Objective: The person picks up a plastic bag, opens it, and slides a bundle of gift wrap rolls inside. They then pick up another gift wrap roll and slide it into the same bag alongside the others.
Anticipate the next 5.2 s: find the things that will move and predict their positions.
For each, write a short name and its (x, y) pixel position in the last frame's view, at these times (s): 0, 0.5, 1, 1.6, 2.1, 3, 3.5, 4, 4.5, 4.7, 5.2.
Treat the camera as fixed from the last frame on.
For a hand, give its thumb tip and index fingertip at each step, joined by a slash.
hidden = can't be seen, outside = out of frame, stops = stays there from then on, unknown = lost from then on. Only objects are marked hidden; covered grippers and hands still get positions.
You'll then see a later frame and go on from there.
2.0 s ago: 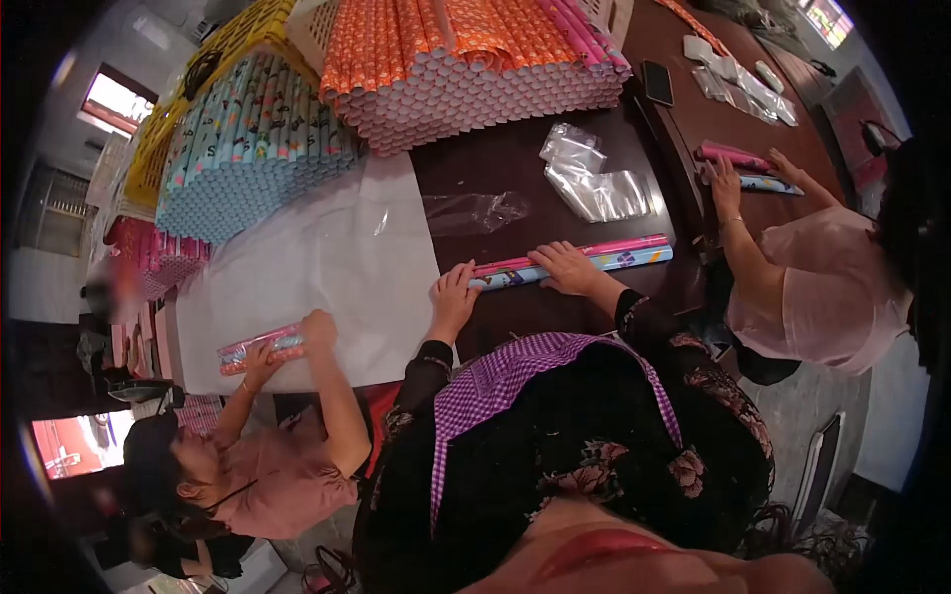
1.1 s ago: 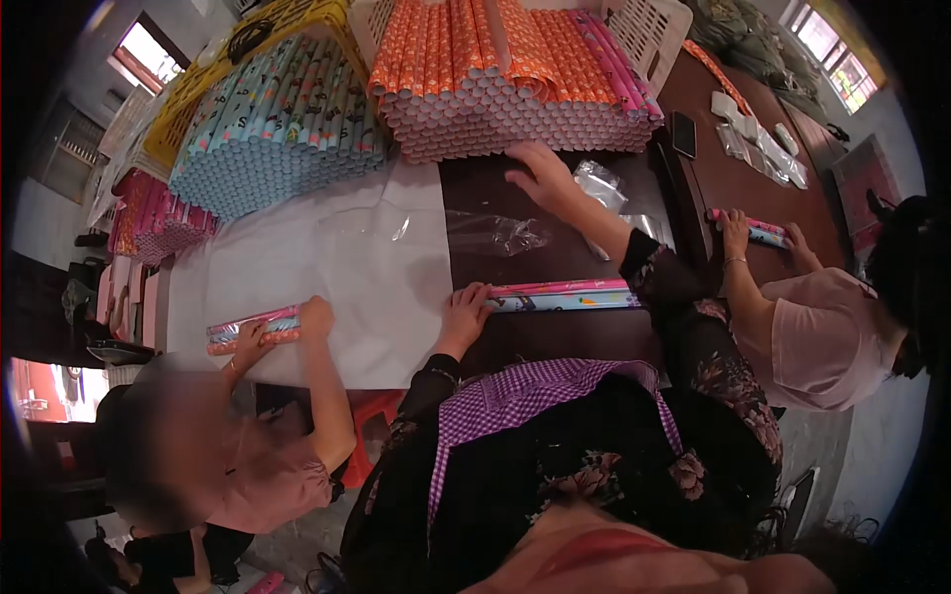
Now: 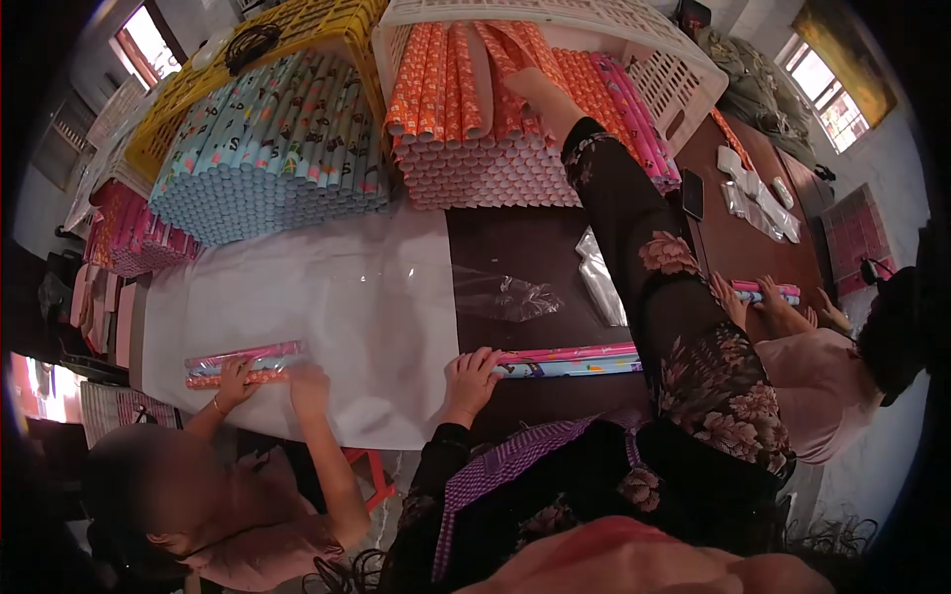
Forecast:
pink and blue gift wrap roll bundle: (569, 361) (571, 364) (578, 363) (581, 362) (581, 363) (592, 361) (585, 362) (584, 364) (603, 371) stops
orange patterned gift wrap roll: (501, 56) (523, 122) (577, 337) (574, 395) (570, 387) (580, 382) (583, 381) (586, 381) (601, 388) stops
clear plastic bag: (458, 288) (458, 288) (458, 288) (458, 288) (458, 288) (458, 288) (458, 288) (458, 288) (458, 288) (464, 287) (436, 287)
left hand: (502, 373)/(499, 351) (498, 375)/(499, 354) (498, 369)/(498, 348) (498, 371)/(498, 349) (506, 392)/(500, 352) (507, 390)/(505, 356) (508, 389)/(506, 358) (511, 382)/(501, 352) (511, 356)/(502, 348) (549, 304)/(527, 298) (505, 323)/(500, 314)
right hand: (505, 95)/(516, 93) (557, 196)/(550, 189) (625, 432)/(628, 414) (653, 418)/(650, 399) (648, 392)/(650, 376) (645, 382)/(652, 365) (575, 397)/(573, 358) (541, 391)/(530, 355) (558, 388)/(553, 355) stops

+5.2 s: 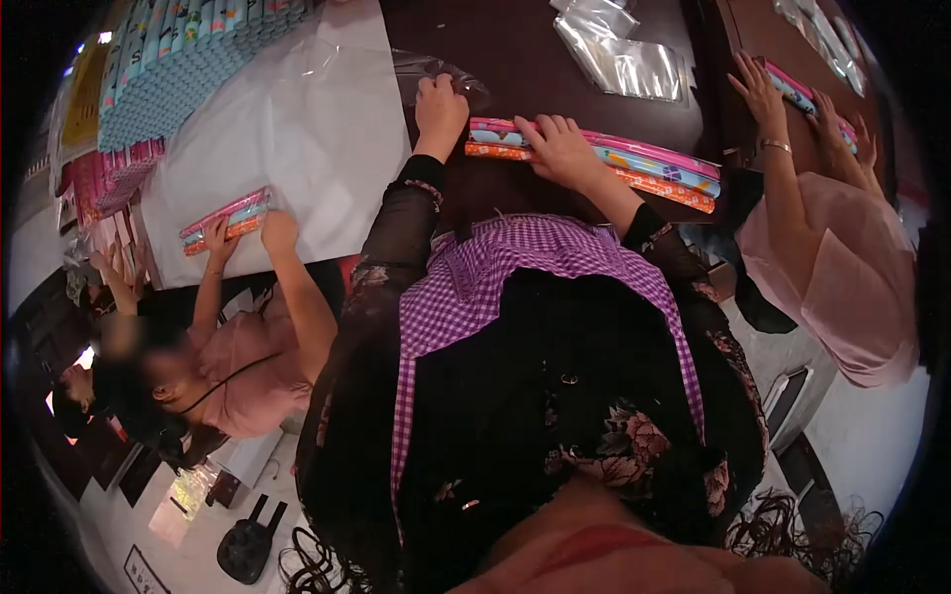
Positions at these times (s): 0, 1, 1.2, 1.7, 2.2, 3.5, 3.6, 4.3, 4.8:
clear plastic bag: (386, 71) (365, 100) (364, 97) (360, 111) (360, 126) (354, 118) (353, 120) (358, 119) (354, 129)
left hand: (457, 93)/(448, 83) (450, 133)/(442, 126) (450, 138)/(446, 131) (459, 137)/(452, 131) (474, 130)/(467, 127) (462, 154)/(472, 101) (466, 154)/(476, 101) (473, 146)/(456, 149) (474, 147)/(465, 148)

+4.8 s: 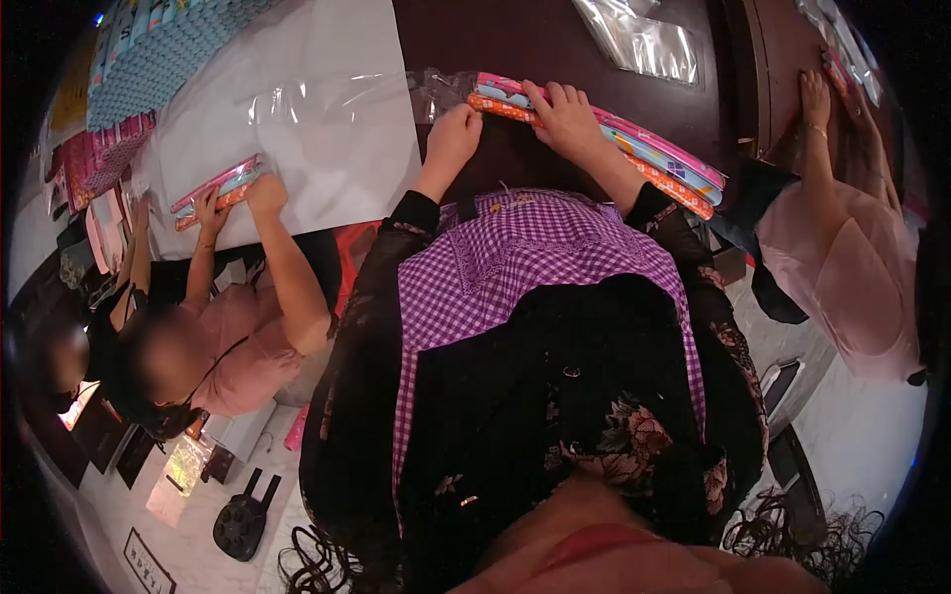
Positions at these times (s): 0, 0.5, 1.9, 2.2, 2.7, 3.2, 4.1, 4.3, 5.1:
pink and blue gift wrap roll bundle: (606, 125) (599, 125) (623, 141) (596, 128) (588, 121) (586, 112) (555, 96) (550, 96) (542, 86)
orange patterned gift wrap roll: (596, 144) (592, 146) (616, 162) (588, 150) (579, 142) (576, 131) (542, 115) (538, 116) (530, 106)
clear plastic bag: (354, 92) (347, 122) (385, 107) (365, 81) (365, 81) (365, 81) (396, 58) (400, 50) (429, 49)
left hand: (480, 114)/(470, 115) (471, 134)/(461, 81) (504, 145)/(525, 91) (552, 139)/(570, 95) (525, 144)/(549, 85) (531, 124)/(544, 78) (549, 134)/(561, 84) (546, 135)/(562, 84) (578, 163)/(604, 110)
right hand: (537, 123)/(526, 82) (533, 130)/(517, 93) (617, 178)/(625, 123) (613, 174)/(624, 123) (614, 165)/(623, 119) (607, 154)/(614, 108) (634, 183)/(656, 137) (633, 180)/(655, 140) (617, 177)/(640, 137)

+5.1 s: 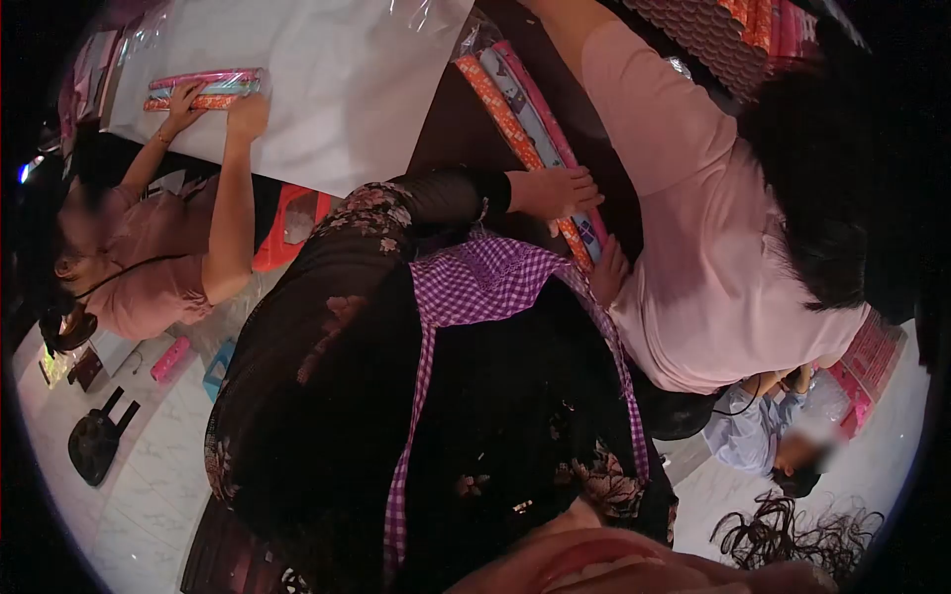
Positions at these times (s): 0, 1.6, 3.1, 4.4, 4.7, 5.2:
pink and blue gift wrap roll bundle: (554, 150) (546, 108) (542, 100) (554, 119) stops
orange patterned gift wrap roll: (533, 162) (522, 117) (516, 108) (531, 129) stops
clear plastic bag: (498, 77) (530, 92) (559, 66) (565, 120) stops
left hand: (549, 233)/(598, 200) (539, 201)/(590, 170) stops
right hand: (576, 258)/(614, 233) (555, 221)/(601, 196) (562, 223)/(604, 208) (592, 242)/(587, 247) (594, 240)/(590, 248) (605, 243)/(598, 246)

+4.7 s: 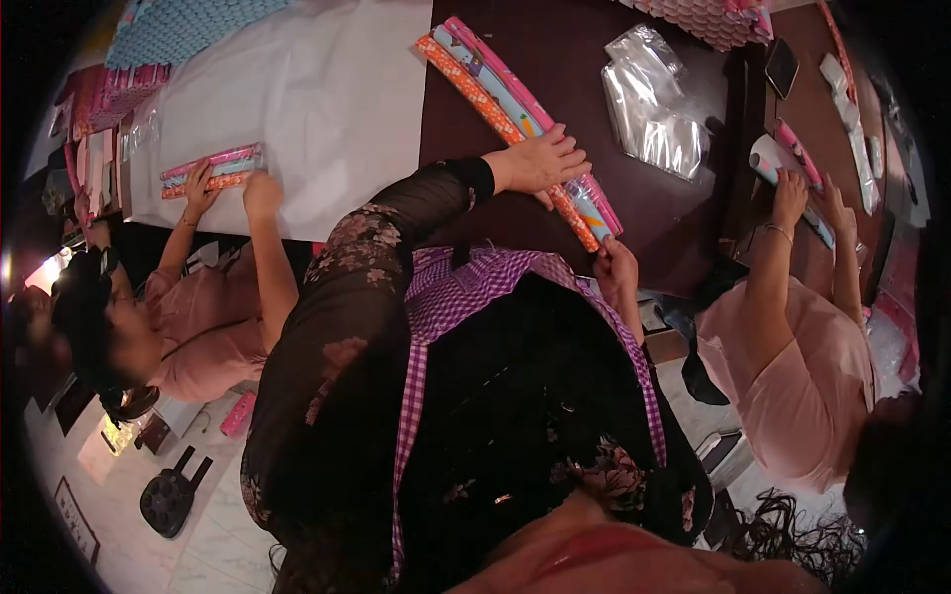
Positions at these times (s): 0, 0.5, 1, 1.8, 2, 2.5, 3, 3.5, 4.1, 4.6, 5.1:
right hand: (609, 235)/(607, 244) (620, 235)/(614, 240) (631, 228)/(624, 234) (625, 225)/(622, 232) (624, 229)/(621, 233) (628, 232)/(622, 243) (608, 237)/(607, 247) (610, 246)/(603, 251) (598, 244)/(592, 257) (620, 246)/(613, 246) (619, 229)/(618, 245)

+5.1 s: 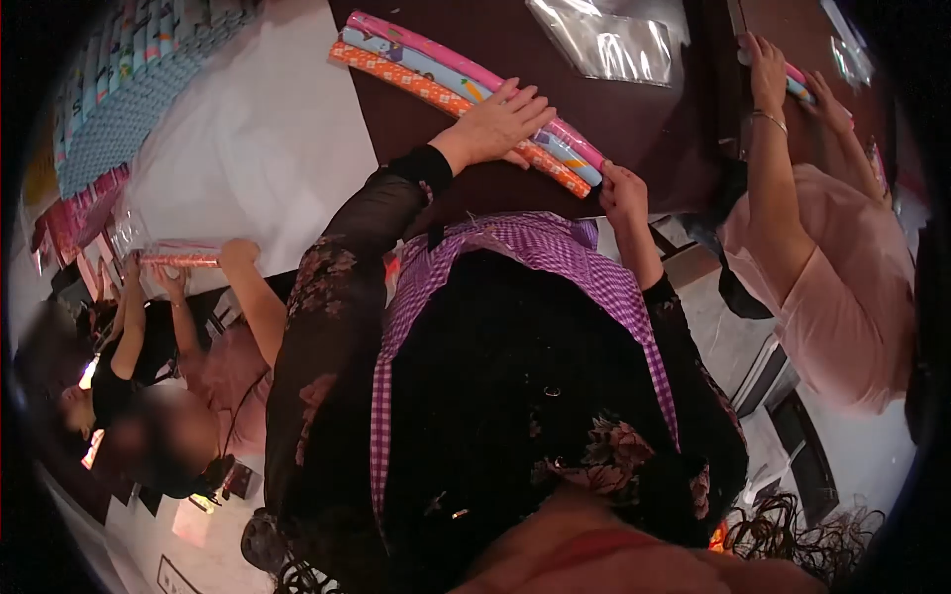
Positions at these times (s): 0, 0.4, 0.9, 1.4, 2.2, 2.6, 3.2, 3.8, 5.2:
left hand: (526, 161)/(552, 109) (525, 162)/(552, 111) (522, 164)/(551, 110) (522, 165)/(551, 112) (543, 172)/(573, 126) (553, 179)/(586, 136) (551, 177)/(587, 132) (547, 185)/(592, 130) (546, 186)/(587, 131)
right hand: (604, 161)/(608, 178) (608, 166)/(604, 177) (597, 177)/(596, 189) (596, 175)/(600, 187) (577, 161)/(579, 173) (580, 163)/(580, 174) (575, 170)/(574, 180) (592, 184)/(591, 192) (620, 189)/(614, 189)

